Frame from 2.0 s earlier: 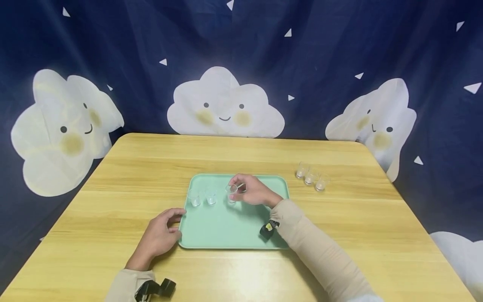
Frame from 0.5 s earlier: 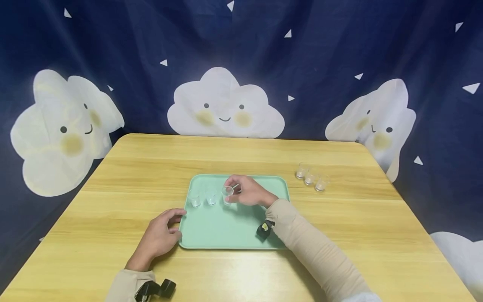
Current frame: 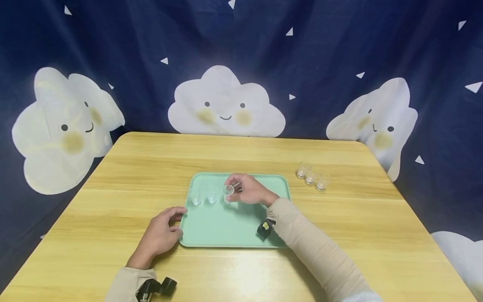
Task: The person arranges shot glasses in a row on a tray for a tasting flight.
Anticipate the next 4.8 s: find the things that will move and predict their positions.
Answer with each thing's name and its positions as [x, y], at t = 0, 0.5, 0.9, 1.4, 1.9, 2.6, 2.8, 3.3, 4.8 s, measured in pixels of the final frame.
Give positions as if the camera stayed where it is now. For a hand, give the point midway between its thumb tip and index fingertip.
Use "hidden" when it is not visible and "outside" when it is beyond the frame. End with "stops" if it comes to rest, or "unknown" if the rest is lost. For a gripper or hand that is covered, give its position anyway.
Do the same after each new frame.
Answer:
right hand: [224, 194] [228, 190] [241, 182] [265, 171] [289, 165] [316, 162] [323, 162] [338, 163] [322, 177]

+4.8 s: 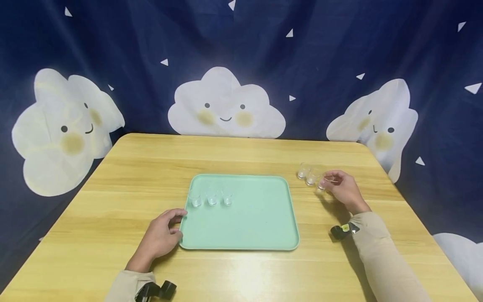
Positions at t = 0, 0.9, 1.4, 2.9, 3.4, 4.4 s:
clear shot glass: [323, 185] [319, 181] [311, 180] [273, 185] [264, 185] [250, 192]
right hand: [323, 178] [317, 175] [309, 176] [270, 178] [261, 180] [245, 188]

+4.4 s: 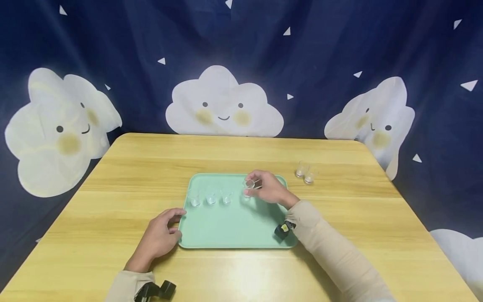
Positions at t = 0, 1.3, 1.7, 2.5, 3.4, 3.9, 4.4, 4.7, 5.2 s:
right hand: [244, 187] [236, 193] [237, 192] [251, 182] [312, 151] [327, 151] [324, 161] [317, 162] [309, 172]

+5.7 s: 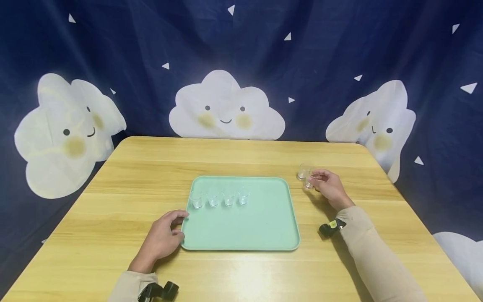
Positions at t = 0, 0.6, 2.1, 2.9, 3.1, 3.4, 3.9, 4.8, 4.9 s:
clear shot glass: [309, 180] [305, 183] [295, 185] [286, 187] [283, 188] [280, 188] [276, 189] [266, 191] [265, 192]
right hand: [310, 176] [305, 177] [293, 179] [285, 181] [281, 181] [278, 182] [273, 183] [262, 188] [261, 189]

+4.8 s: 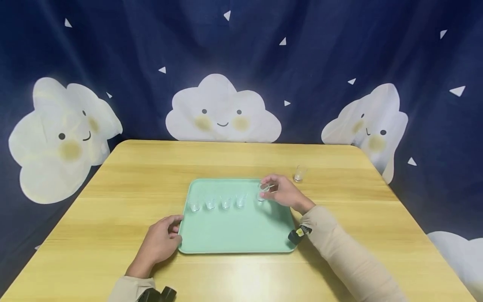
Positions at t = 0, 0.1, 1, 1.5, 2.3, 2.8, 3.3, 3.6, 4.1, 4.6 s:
clear shot glass: [263, 193] [262, 194] [256, 198] stops
right hand: [259, 190] [258, 191] [253, 197] [252, 198] [262, 187] [277, 173] [294, 161] [304, 159] [307, 163] [303, 168]

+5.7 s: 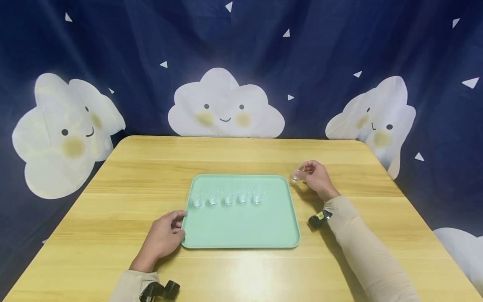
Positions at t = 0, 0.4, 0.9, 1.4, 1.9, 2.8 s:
clear shot glass: [297, 174] [296, 176] [292, 178] [286, 184] [280, 188] [275, 193]
right hand: [298, 170] [295, 170] [291, 171] [283, 179] [277, 185] [272, 190]

